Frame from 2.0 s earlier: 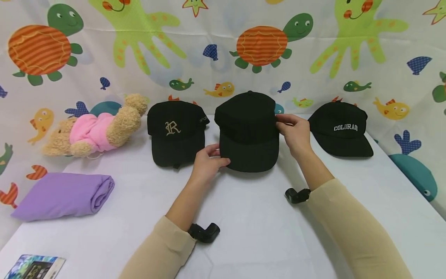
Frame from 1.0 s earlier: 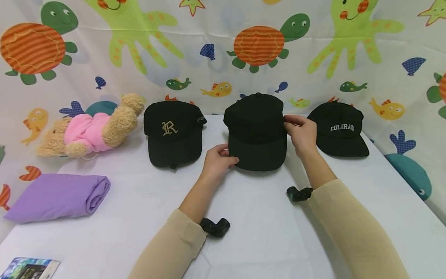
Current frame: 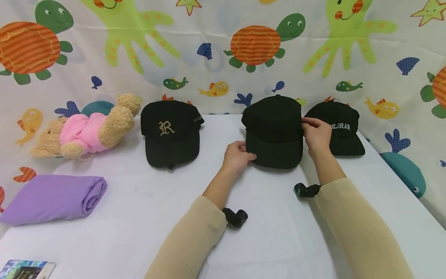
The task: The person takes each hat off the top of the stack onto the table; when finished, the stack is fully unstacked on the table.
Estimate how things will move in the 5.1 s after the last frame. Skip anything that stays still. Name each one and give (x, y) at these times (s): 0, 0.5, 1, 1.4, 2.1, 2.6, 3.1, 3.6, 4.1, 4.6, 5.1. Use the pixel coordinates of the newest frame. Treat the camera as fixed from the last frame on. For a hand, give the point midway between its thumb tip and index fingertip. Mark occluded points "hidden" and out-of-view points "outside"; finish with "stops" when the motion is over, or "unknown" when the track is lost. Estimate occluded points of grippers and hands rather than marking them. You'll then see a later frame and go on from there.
plain black cap: (273, 132) (280, 131) (280, 129) (282, 127) (287, 127) (285, 125) (283, 125) (283, 125) (280, 124) stops
left hand: (248, 150) (257, 148) (260, 146) (265, 146) (268, 146) (270, 147) (269, 148) (267, 145) (259, 140) (253, 142) (247, 145)
right hand: (300, 121) (308, 117) (309, 115) (311, 114) (308, 107) (304, 106) (302, 109) (299, 113) (294, 108) (285, 108) (273, 109)

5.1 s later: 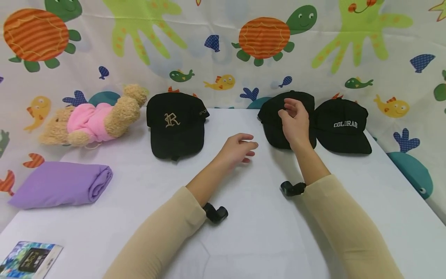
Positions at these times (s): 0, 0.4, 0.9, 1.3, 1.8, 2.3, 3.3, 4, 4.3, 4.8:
left hand: (252, 141) (236, 143) (220, 145) (212, 147) (196, 149) (178, 151) (150, 157) stops
right hand: (280, 104) (265, 107) (247, 109) (239, 110) (228, 110) (217, 109) (202, 107) stops

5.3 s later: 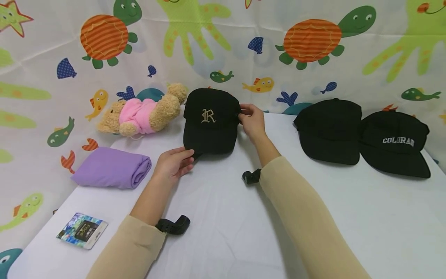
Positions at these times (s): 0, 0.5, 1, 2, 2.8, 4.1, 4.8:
black cap with gold R: (211, 121) (215, 119) (218, 117) (234, 116) (249, 116) (269, 119) (273, 122)
left hand: (186, 150) (190, 149) (193, 149) (207, 147) (220, 146) (241, 147) (249, 151)
right hand: (235, 109) (240, 106) (244, 102) (262, 101) (277, 103) (297, 107) (299, 112)

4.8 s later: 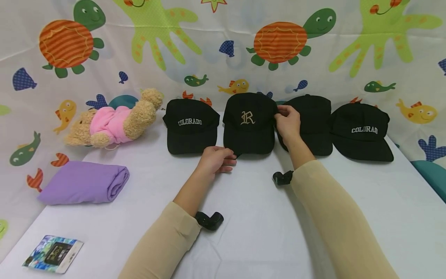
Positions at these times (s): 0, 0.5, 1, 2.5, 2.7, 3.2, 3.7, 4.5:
left hand: (228, 152) (230, 153) (234, 159) (207, 150) (201, 151) (187, 154) (172, 156) (163, 154)
right hand: (274, 110) (273, 113) (273, 114) (254, 103) (250, 102) (239, 102) (228, 104) (209, 111)

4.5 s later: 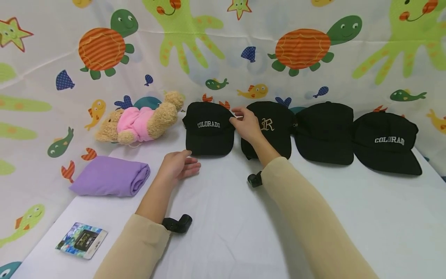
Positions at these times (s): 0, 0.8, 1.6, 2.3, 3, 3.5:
black cap with white COLORADO lettering: (209, 129) (209, 126) (209, 122) (210, 120) (215, 118) (215, 118)
left hand: (183, 153) (188, 149) (186, 147) (187, 141) (191, 138) (224, 144)
right hand: (228, 113) (224, 114) (227, 108) (223, 110) (221, 116) (235, 133)

